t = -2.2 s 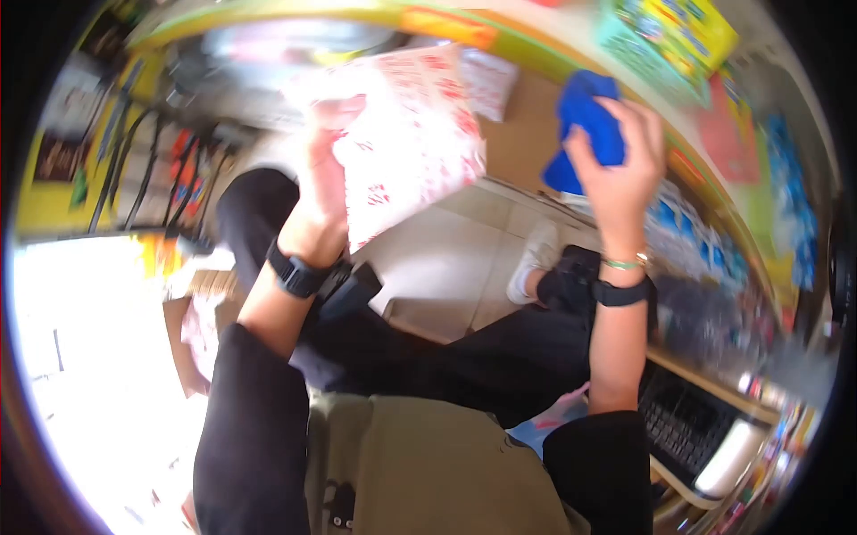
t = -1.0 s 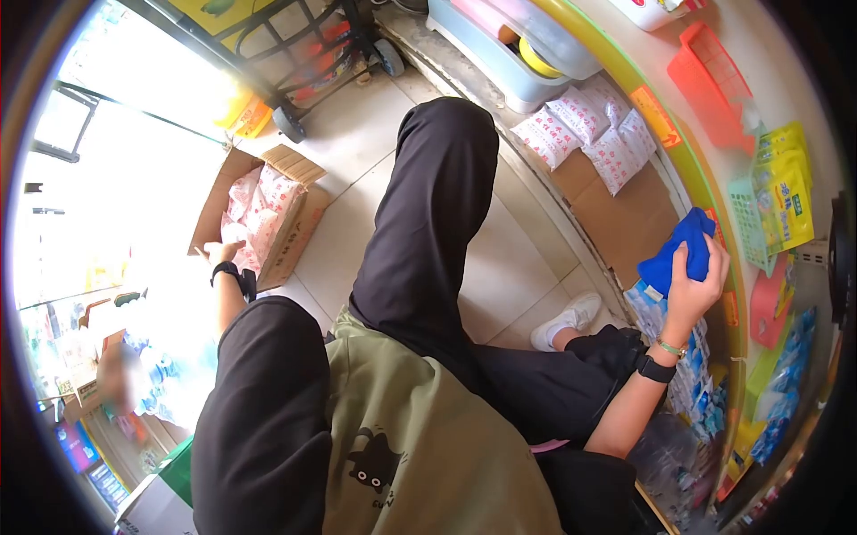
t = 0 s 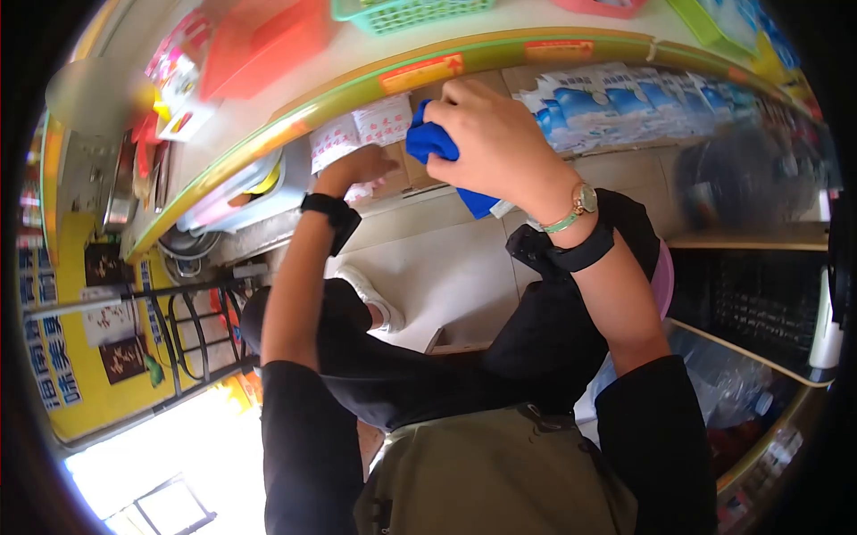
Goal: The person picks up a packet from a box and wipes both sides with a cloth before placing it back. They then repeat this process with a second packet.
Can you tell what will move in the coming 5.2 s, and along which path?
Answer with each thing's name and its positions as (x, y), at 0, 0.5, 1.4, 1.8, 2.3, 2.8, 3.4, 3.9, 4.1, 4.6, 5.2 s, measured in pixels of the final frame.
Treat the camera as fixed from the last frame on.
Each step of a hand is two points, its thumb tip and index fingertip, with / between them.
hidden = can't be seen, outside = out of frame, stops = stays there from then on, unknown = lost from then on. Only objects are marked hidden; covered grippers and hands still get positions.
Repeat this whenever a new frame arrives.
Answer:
blue cloth: (437, 147) (440, 146) (416, 160) (434, 235) (440, 260) (413, 284) (447, 285) (427, 263) (423, 244) (369, 127) (307, 237)
white packet with red print: (363, 187) (363, 187) (346, 188) (345, 200) (378, 212) (376, 219) (406, 206) (385, 215) (373, 205) (360, 197) (347, 192)
left hand: (392, 166)/(384, 171) (365, 185)/(314, 199) (339, 188)/(315, 189) (341, 199)/(316, 193) (362, 208)/(344, 206) (337, 258)/(302, 263) (304, 164)/(364, 154) (306, 196)/(354, 177) (293, 197)/(342, 171) (274, 195)/(332, 158) (274, 214)/(304, 185)
right hand: (440, 150)/(439, 126) (454, 155)/(456, 139) (427, 167)/(426, 153) (423, 222)/(419, 205) (420, 252)/(427, 229) (380, 226)/(352, 204) (413, 203)/(384, 172) (372, 195)/(372, 164) (377, 184)/(387, 157) (369, 125)/(361, 86) (328, 254)/(286, 237)

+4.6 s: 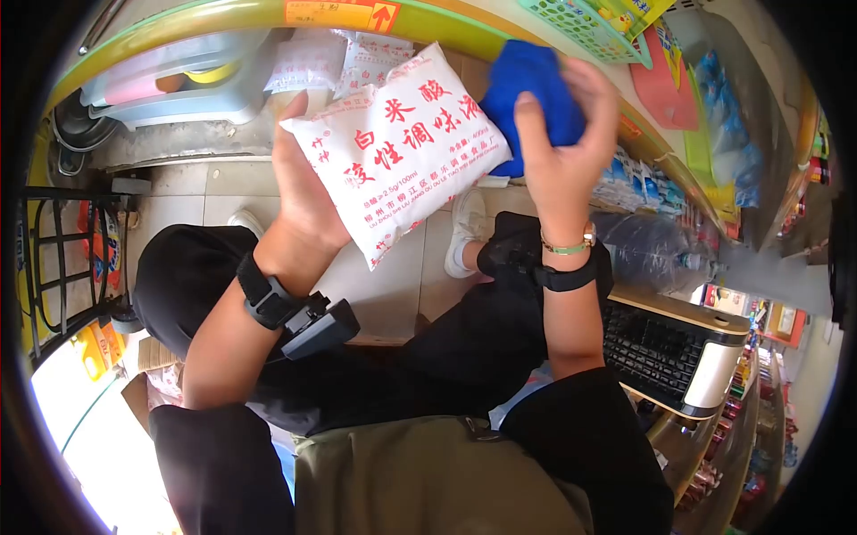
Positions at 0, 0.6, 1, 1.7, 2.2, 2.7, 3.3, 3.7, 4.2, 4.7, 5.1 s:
blue cloth: (528, 100) (388, 186) (477, 131) (480, 131) (422, 196) (401, 201) (433, 184) (460, 154) (412, 219) (494, 138) (480, 166)
white packet with red print: (398, 150) (395, 139) (376, 155) (367, 151) (322, 117) (385, 129) (380, 199) (388, 206) (368, 247) (368, 176) (341, 153)
left hand: (303, 88)/(411, 87) (275, 116)/(382, 101) (283, 111)/(399, 91) (267, 114)/(384, 93) (234, 103)/(319, 56) (289, 100)/(384, 71) (331, 136)/(414, 121) (346, 160)/(392, 145) (368, 150)/(390, 147) (307, 116)/(392, 112) (316, 111)/(401, 103)
right hand: (527, 98)/(564, 65) (386, 219)/(377, 174) (469, 125)/(492, 83) (475, 133)/(508, 92) (407, 187)/(427, 143) (407, 227)/(410, 187) (424, 199)/(437, 156) (448, 144)/(466, 107) (411, 235)/(409, 190) (492, 138)/(524, 98) (481, 176)/(498, 121)

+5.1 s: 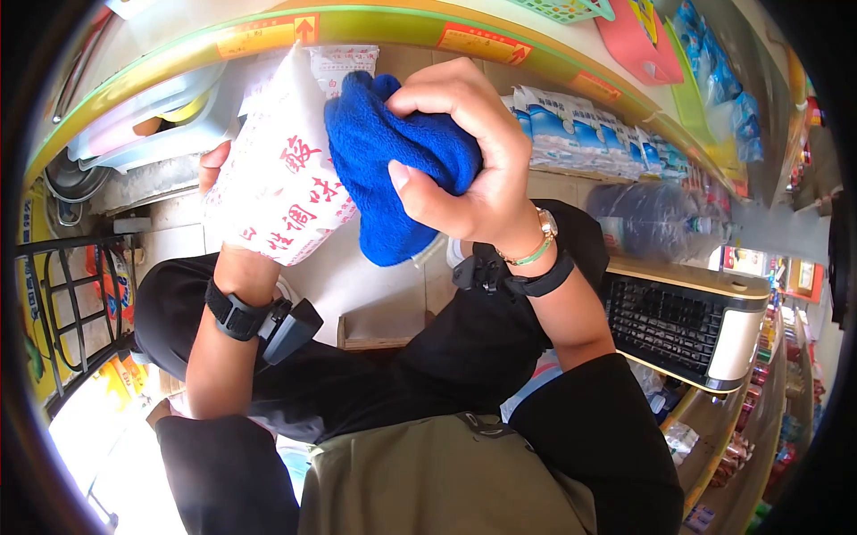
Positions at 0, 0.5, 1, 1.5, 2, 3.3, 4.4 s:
blue cloth: (391, 160) (421, 146) (366, 199) (348, 185) (415, 154) (419, 195) (451, 163)
white packet with red print: (285, 171) (330, 194) (299, 165) (308, 174) (352, 157) (331, 138) (334, 134)
left hand: (253, 137)/(337, 110) (276, 139)/(358, 128) (242, 138)/(300, 110) (262, 139)/(312, 121) (283, 138)/(332, 131) (276, 100)/(331, 85) (281, 95)/(341, 81)
right hand: (398, 170)/(400, 108) (421, 132)/(429, 84) (365, 211)/(359, 165) (323, 213)/(350, 146) (380, 151)/(385, 110) (420, 223)/(396, 172) (437, 177)/(439, 118)

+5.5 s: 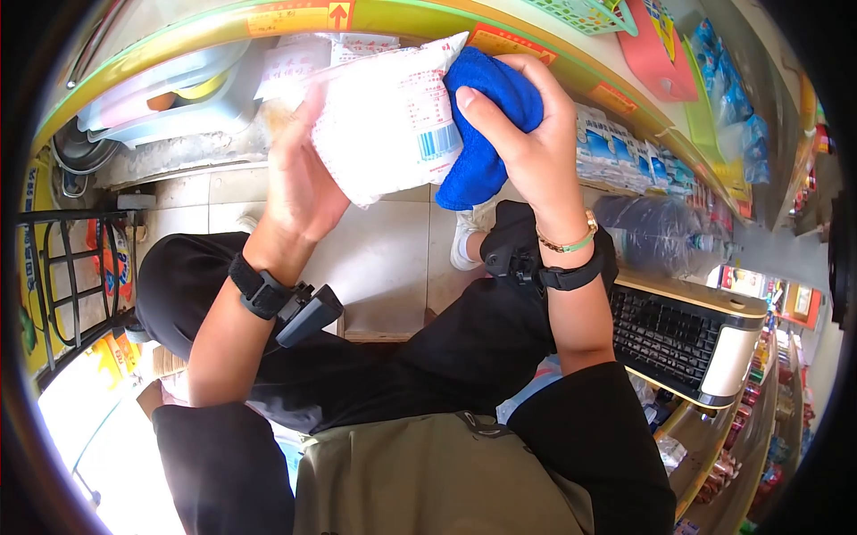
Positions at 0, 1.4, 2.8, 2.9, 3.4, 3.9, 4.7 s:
blue cloth: (490, 123) (378, 141) (396, 166) (393, 170) (411, 141) (342, 193) (363, 176)
white packet with red print: (386, 123) (378, 209) (369, 197) (367, 200) (332, 159) (336, 123) (331, 127)
left hand: (313, 83)/(375, 74) (347, 161)/(414, 130) (413, 207)/(406, 165) (413, 208)/(406, 165) (316, 132)/(360, 117) (256, 114)/(317, 93) (262, 113)/(329, 83)
right hand: (460, 99)/(480, 76) (370, 151)/(381, 104) (390, 182)/(386, 142) (387, 187)/(382, 145) (405, 155)/(408, 116) (351, 224)/(338, 210) (367, 220)/(356, 187)

